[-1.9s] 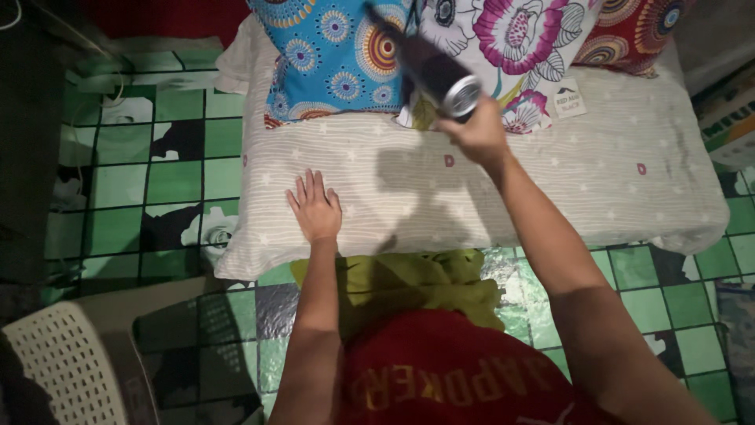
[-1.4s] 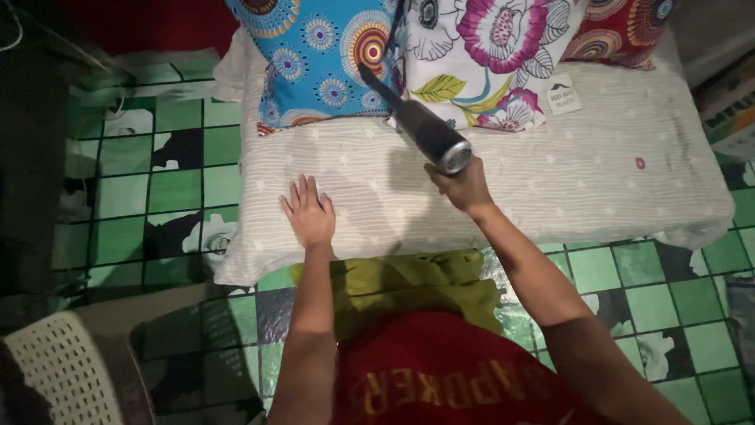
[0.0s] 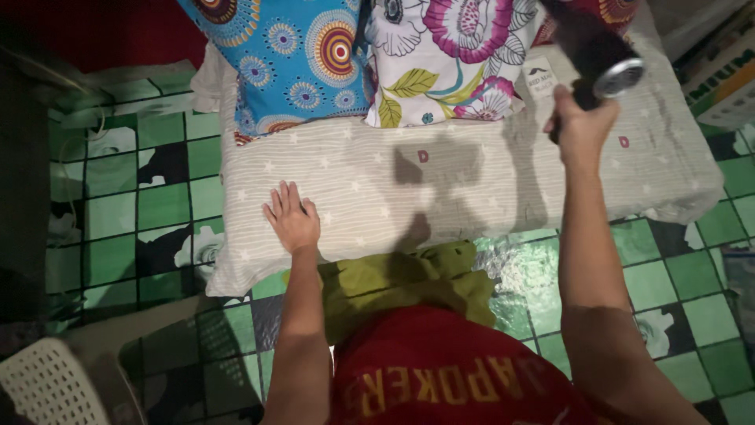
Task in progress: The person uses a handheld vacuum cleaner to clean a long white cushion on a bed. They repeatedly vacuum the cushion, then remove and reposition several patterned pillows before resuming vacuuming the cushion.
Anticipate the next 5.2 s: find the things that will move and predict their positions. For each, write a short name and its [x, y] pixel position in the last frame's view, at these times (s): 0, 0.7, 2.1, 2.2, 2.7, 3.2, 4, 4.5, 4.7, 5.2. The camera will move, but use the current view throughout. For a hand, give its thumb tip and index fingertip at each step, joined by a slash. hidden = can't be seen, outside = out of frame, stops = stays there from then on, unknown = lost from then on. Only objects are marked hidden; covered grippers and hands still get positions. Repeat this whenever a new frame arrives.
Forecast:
black handheld vacuum cleaner: [593, 50] [577, 105] [530, 144] [552, 138] [487, 132] [554, 63] [420, 114] [431, 116] [416, 159] [463, 142]
right hand: [557, 89]/[571, 88] [551, 143]/[564, 139] [514, 180]/[522, 181] [531, 175]/[543, 177] [481, 171]/[489, 166] [524, 109]/[538, 107] [423, 153]/[446, 128] [446, 145]/[456, 129] [436, 189]/[440, 166] [459, 177]/[464, 164]

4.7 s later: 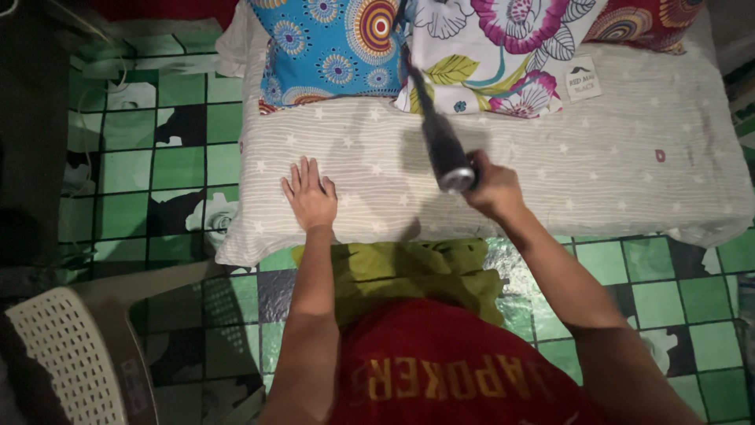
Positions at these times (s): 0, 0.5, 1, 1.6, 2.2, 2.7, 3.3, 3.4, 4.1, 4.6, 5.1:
black handheld vacuum cleaner: [445, 148] [497, 136] [556, 150] [556, 157] [624, 117] [660, 116] [680, 75] [688, 66] [705, 25] [676, 58] [701, 61]
right hand: [462, 181]/[469, 158] [488, 171]/[495, 159] [535, 186]/[543, 181] [532, 192]/[540, 192] [580, 150]/[593, 150] [614, 144]/[626, 147] [631, 106]/[635, 112] [634, 98]/[640, 103] [645, 63]/[652, 72] [630, 94]/[643, 98] [652, 87]/[650, 96]

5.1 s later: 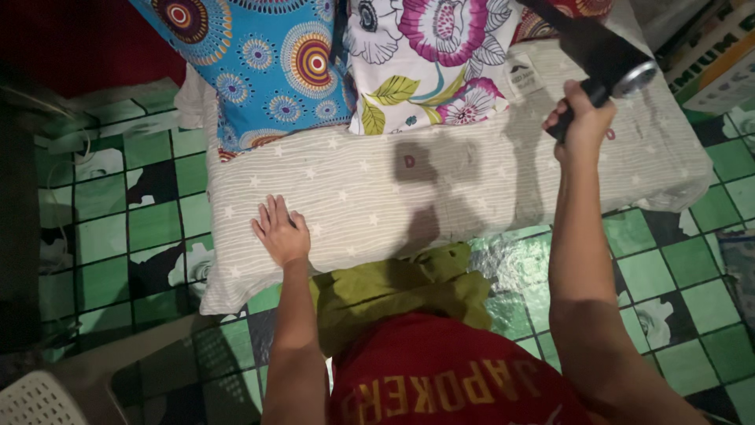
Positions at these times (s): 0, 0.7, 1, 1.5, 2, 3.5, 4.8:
black handheld vacuum cleaner: [603, 53] [607, 38] [605, 42] [586, 49] [562, 102] [500, 156] [477, 162]
right hand: [568, 82]/[569, 90] [570, 66]/[571, 76] [569, 64]/[570, 74] [550, 80]/[557, 86] [532, 133]/[543, 133] [487, 191]/[492, 185] [466, 195]/[471, 197]

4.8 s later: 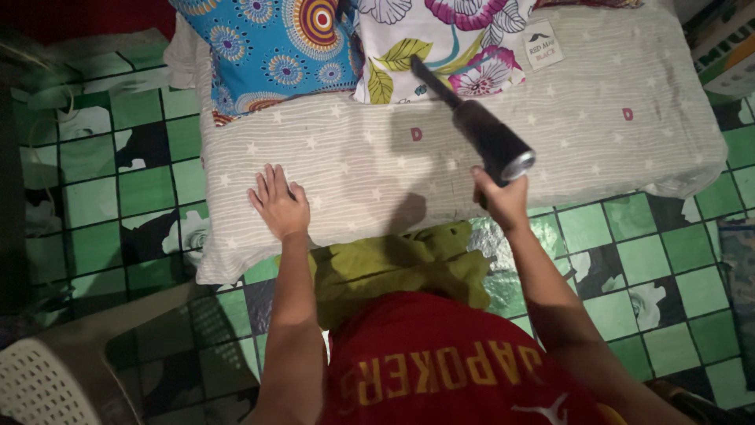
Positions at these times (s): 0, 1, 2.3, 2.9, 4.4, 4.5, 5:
black handheld vacuum cleaner: [490, 136] [578, 124] [579, 102] [569, 104] [502, 121] [512, 126] [535, 148]
right hand: [475, 170]/[480, 173] [587, 163]/[554, 152] [598, 163]/[556, 157] [588, 158]/[549, 155] [489, 154]/[494, 153] [497, 159]/[503, 158] [515, 175]/[521, 176]

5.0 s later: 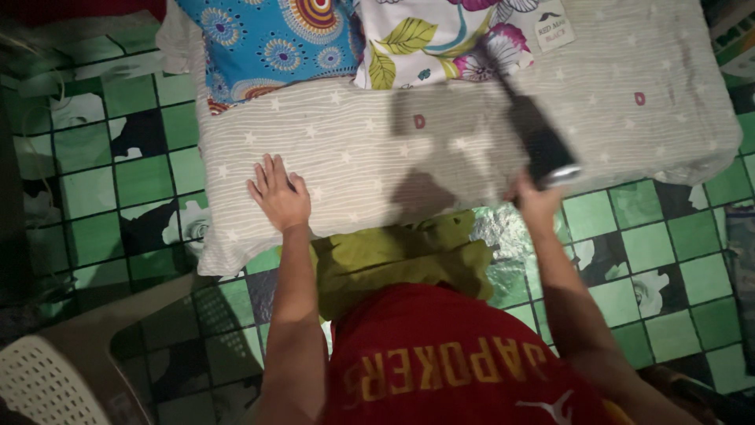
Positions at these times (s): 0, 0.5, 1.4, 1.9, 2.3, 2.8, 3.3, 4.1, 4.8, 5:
black handheld vacuum cleaner: [538, 138] [499, 137] [615, 146] [479, 149] [639, 173] [565, 148] [664, 155] [534, 131] [394, 160] [396, 156]
left hand: [291, 174]/[277, 157] [291, 174]/[276, 156] [298, 167]/[287, 151] [385, 149]/[375, 123] [410, 156]/[400, 126] [404, 159]/[395, 129] [407, 158]/[398, 129] [386, 165]/[375, 138] [242, 188]/[209, 174] [236, 191]/[201, 179]
right hand: [517, 166]/[523, 167] [490, 167]/[496, 169] [587, 170]/[587, 179] [477, 184]/[481, 176] [615, 197]/[615, 204] [558, 176]/[559, 181] [641, 177]/[644, 179] [526, 165]/[528, 167] [407, 192]/[410, 189] [407, 186]/[404, 176]

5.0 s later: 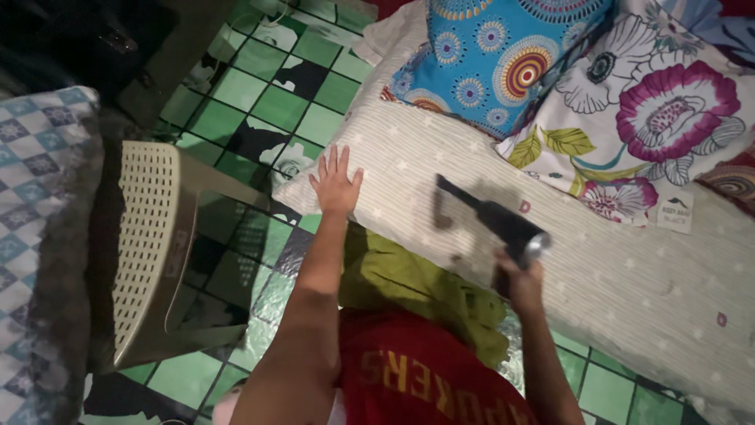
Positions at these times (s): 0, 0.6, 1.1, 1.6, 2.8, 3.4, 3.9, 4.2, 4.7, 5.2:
black handheld vacuum cleaner: [508, 227] [511, 227] [529, 230] [448, 195] [537, 218] [562, 231] [485, 214] [597, 245] [570, 251] [460, 229]
left hand: [362, 172]/[346, 147] [354, 171]/[341, 149] [345, 172]/[330, 154] [338, 173]/[323, 176] [335, 171]/[319, 178] [334, 175]/[314, 184] [334, 171]/[319, 180] [335, 169]/[318, 179] [337, 171]/[325, 181] [325, 169]/[301, 165]
right hand: [501, 256]/[503, 247] [500, 260]/[505, 259] [515, 251]/[519, 252] [443, 228]/[443, 228] [518, 245]/[521, 254] [542, 254]/[546, 260] [483, 243]/[487, 242] [575, 269]/[580, 269] [546, 273]/[556, 274] [491, 243]/[484, 228]

